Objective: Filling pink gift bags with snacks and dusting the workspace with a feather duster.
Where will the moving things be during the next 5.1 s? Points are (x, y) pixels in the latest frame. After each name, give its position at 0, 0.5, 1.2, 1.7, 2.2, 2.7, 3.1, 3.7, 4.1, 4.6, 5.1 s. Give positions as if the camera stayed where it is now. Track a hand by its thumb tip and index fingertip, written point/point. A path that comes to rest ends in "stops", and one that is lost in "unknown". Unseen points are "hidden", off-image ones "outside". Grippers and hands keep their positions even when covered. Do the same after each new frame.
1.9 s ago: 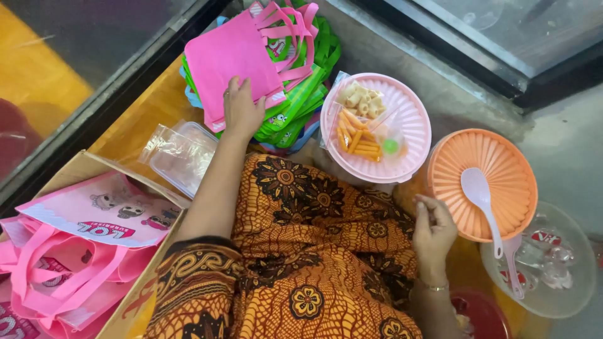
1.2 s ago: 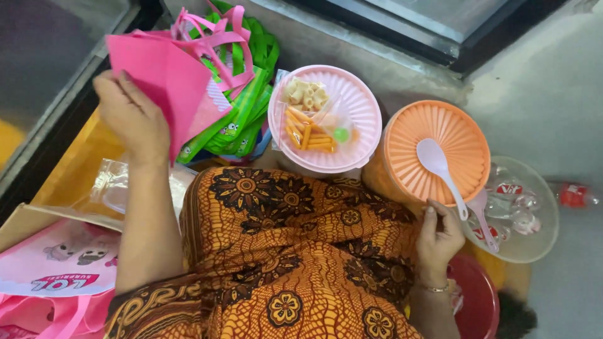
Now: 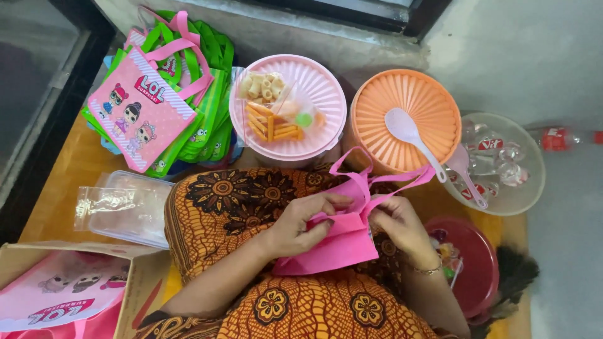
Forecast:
pink LOL gift bag: (332, 240) (328, 240) (329, 214) (341, 202) (328, 211) (325, 207) (322, 213) (335, 214) (318, 207) (332, 205) (313, 202)
left hand: (330, 220)/(333, 220) (317, 209)/(317, 187) (290, 188)/(282, 189) (299, 209)/(317, 202) (277, 204)/(289, 182) (287, 216)/(296, 188) (264, 211)/(283, 184) (294, 227)/(317, 183) (248, 204)/(266, 168) (266, 205)/(278, 175) (250, 209)/(259, 164)
right hand: (365, 212)/(361, 214) (365, 227)/(363, 224) (374, 239)/(380, 238) (426, 221)/(424, 211) (354, 209)/(360, 195) (329, 235)/(325, 220) (338, 259)/(365, 263) (376, 245)/(365, 231) (322, 228)/(327, 202) (335, 227)/(336, 204) (299, 256)/(301, 209)

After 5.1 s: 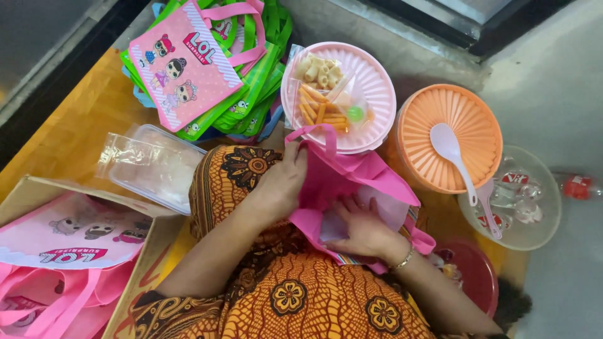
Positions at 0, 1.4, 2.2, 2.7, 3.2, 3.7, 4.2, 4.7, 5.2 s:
pink LOL gift bag: (351, 200) (352, 203) (359, 199) (357, 197) (352, 197) (350, 195) (356, 196) (363, 201) (356, 201)
clear packet with green and orange candy: (355, 111) (362, 98) (341, 207) (368, 204) (365, 190) stops
packet of orange stick snacks: (321, 109) (321, 109) (321, 109) (321, 109) (321, 109) (329, 106) (420, 156) (328, 207) (338, 206)
left hand: (287, 193)/(305, 150) (300, 199)/(319, 167) (310, 202)/(331, 165) (303, 194)/(330, 157) (303, 198)/(329, 160) (299, 202)/(322, 163) (303, 201)/(329, 168) (312, 208)/(338, 160) (316, 212)/(340, 165)
right hand: (324, 249)/(332, 203) (363, 106)/(366, 95) (342, 211)/(331, 205) (374, 224)/(347, 212) (372, 177)/(368, 174) (331, 128)/(345, 92) (448, 168)/(424, 138) (345, 207)/(337, 195) (381, 205)/(377, 204)

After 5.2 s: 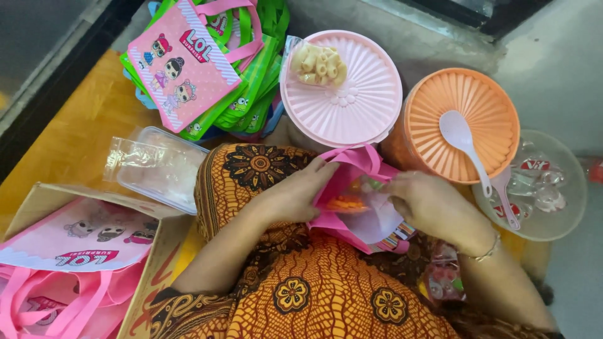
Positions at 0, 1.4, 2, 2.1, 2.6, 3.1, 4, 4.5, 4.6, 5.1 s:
pink LOL gift bag: (360, 200) (369, 201) (375, 201) (377, 203) (376, 201) (381, 203) (373, 199) stops
packet of pale tube snacks: (318, 64) (361, 208) (342, 180) (341, 180) (362, 182) stops
sealed clear water cup: (512, 211) (512, 211) (512, 211) (512, 211) (512, 211) (511, 212) (511, 213) (589, 226) (549, 235) (405, 222)
left hand: (318, 212)/(343, 162) (331, 210)/(356, 162) (321, 202)/(348, 169) (325, 205)/(350, 170) (330, 202)/(352, 164) (337, 210)/(355, 166) (325, 198)/(342, 167) (324, 199)/(340, 167) (327, 198)/(345, 167) (329, 219)/(354, 162)
right hand: (388, 202)/(383, 201) (368, 208)/(352, 189) (343, 171)/(351, 166) (349, 179)/(353, 179) (493, 225)/(495, 212) (512, 197)/(541, 197) (500, 213)/(506, 212) outside/(597, 213) (589, 224)/(546, 204) (408, 237)/(397, 188)

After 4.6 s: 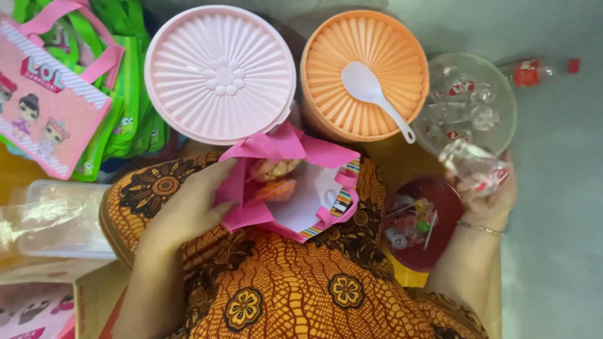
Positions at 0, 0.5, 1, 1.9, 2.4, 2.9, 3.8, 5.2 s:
pink LOL gift bag: (287, 186) (277, 190) (278, 189) (281, 187) (293, 182) (279, 185) (209, 71) (208, 62)
sealed clear water cup: (473, 167) (325, 203) (271, 214) hidden hidden hidden hidden hidden
left hand: (235, 205)/(245, 165) (239, 229)/(247, 158) (238, 232)/(248, 158) (239, 233)/(249, 161) (245, 215)/(245, 151) (227, 219)/(236, 153) (111, 48)/outside (157, 95)/(149, 93)
right hand: (507, 144)/(467, 134) (323, 222)/(305, 171) (254, 229)/(262, 197) (250, 224)/(248, 196) (338, 211)/(325, 197) (326, 203)/(319, 200) (284, 101)/(263, 95) (200, 135)/(163, 110)

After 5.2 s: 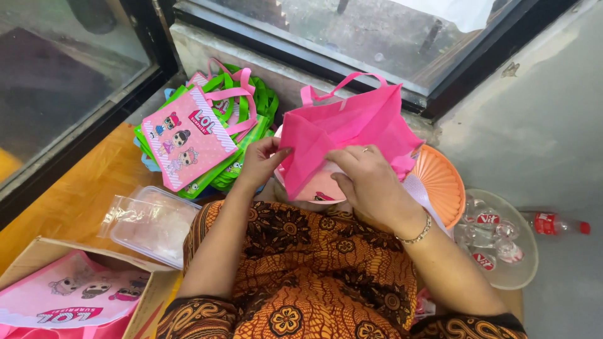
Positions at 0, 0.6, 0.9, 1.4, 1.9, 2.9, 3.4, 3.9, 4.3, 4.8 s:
pink LOL gift bag: (344, 141) (349, 145) (354, 141) (353, 144) (355, 145) (341, 145) (350, 139) (345, 153) (349, 155) (350, 158)
left hand: (295, 150)/(291, 148) (310, 162)/(303, 152) (315, 162)/(311, 159) (320, 190)/(304, 161) (296, 163)/(294, 160) (294, 172)/(286, 165) (307, 150)/(282, 108) (377, 123)/(372, 85) (376, 121)/(381, 119) (373, 128)/(385, 131)
right hand: (334, 178)/(325, 157) (327, 164)/(332, 161) (307, 146)/(314, 150) (312, 141)/(320, 139) (305, 152)/(311, 114) (476, 232)/(441, 220) (416, 164)/(417, 132) (396, 149)/(397, 137) (393, 154)/(416, 121) (399, 148)/(403, 148)

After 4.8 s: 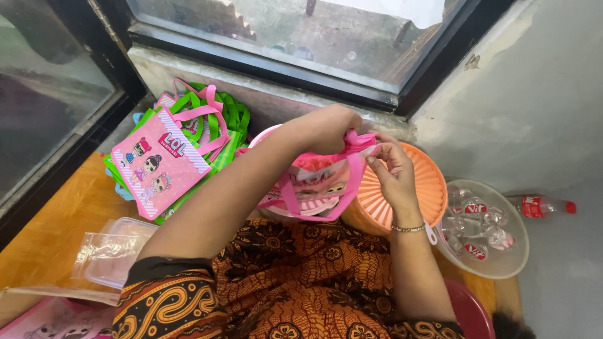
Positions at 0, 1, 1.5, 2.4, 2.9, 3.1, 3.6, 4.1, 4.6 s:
left hand: (336, 140)/(350, 141) (311, 166)/(304, 147) (324, 159)/(316, 150) (313, 152)/(314, 147) (318, 166)/(320, 159) (311, 166)/(310, 150) (305, 158)/(301, 156) (307, 153)/(304, 154) (298, 151)/(292, 156)
right hand: (366, 157)/(370, 156) (372, 157)/(379, 152) (374, 159)/(380, 156) (371, 159)/(379, 153) (338, 169)/(337, 149) (322, 159)/(319, 158) (312, 158)/(314, 154) (311, 150)/(316, 154) (325, 155)/(334, 152)

